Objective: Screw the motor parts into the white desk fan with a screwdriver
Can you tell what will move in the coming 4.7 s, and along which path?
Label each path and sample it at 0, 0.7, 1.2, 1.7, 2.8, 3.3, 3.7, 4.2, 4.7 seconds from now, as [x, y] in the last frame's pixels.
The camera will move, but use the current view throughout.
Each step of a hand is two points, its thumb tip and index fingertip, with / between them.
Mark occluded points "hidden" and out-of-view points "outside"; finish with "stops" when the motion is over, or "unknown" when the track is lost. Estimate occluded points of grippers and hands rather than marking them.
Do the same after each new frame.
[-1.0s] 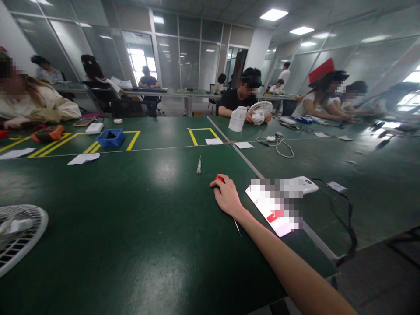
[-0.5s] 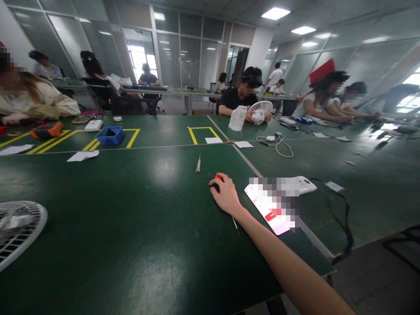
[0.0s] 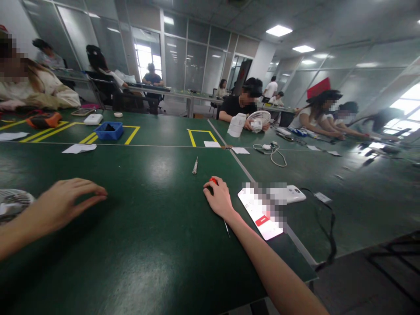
white fan grille with black motor: [12, 205] [12, 205] [33, 207] [44, 208] [149, 191] [148, 192] [145, 194] [143, 203] [148, 207]
right hand: [207, 189]/[204, 189] [206, 191]/[203, 188] [176, 212]/[172, 197] [174, 214]/[172, 199] [175, 199]/[169, 199] [171, 203]/[169, 203] [172, 206]/[170, 206] [191, 191]/[187, 191] [212, 190]/[215, 180]

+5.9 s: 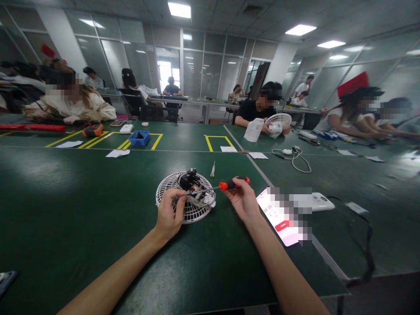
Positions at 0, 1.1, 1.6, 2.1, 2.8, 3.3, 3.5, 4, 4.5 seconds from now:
white fan grille with black motor: [186, 195] [185, 195] [186, 195] [186, 195] [185, 197] [183, 200] [183, 201] [181, 203] [180, 203]
red and black screwdriver: [223, 186] [223, 186] [222, 186] [223, 184] [237, 185] [234, 185] [234, 186] [232, 187] [231, 187]
left hand: [182, 197]/[183, 193] [184, 201]/[185, 199] [184, 201]/[183, 199] [187, 203]/[186, 196] [193, 187]/[180, 171] [191, 189]/[182, 176] [191, 188]/[181, 177] [191, 188]/[178, 181] [191, 188]/[178, 175]
right hand: [232, 178]/[237, 180] [231, 178]/[235, 176] [236, 177]/[231, 175] [234, 177]/[233, 176] [248, 179]/[250, 181] [246, 179]/[249, 182] [246, 180]/[249, 182] [240, 177]/[244, 182] [240, 183]/[242, 185]

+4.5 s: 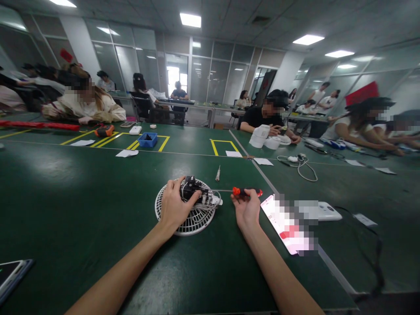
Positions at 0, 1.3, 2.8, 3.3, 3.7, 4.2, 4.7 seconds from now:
left hand: [198, 190]/[186, 177] [195, 199]/[187, 182] [198, 202]/[187, 187] [197, 201]/[188, 185] [197, 200]/[187, 187] [195, 196]/[188, 176] [195, 196]/[193, 180]
right hand: [245, 188]/[248, 191] [247, 187]/[247, 188] [242, 186]/[243, 187] [241, 185]/[241, 190] [238, 182]/[243, 190] [239, 184]/[244, 188] [243, 184]/[249, 187]

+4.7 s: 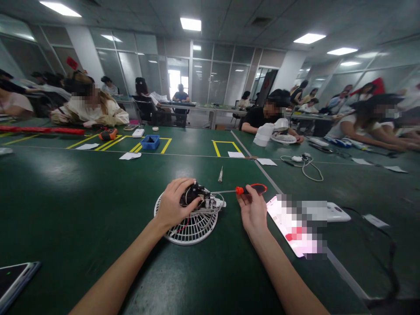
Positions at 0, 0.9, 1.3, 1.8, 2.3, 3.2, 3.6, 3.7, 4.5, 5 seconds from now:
left hand: [198, 198]/[195, 182] [204, 192]/[199, 182] [204, 193]/[197, 183] stops

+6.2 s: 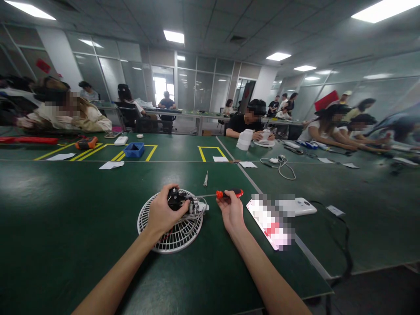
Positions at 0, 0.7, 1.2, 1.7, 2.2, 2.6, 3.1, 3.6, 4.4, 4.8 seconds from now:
right hand: [225, 191]/[229, 192] [225, 190]/[229, 192] [225, 190]/[229, 192] [223, 188]/[228, 191] [219, 187]/[226, 189] [218, 189]/[223, 190] [215, 191]/[221, 190] [216, 189]/[219, 192] stops

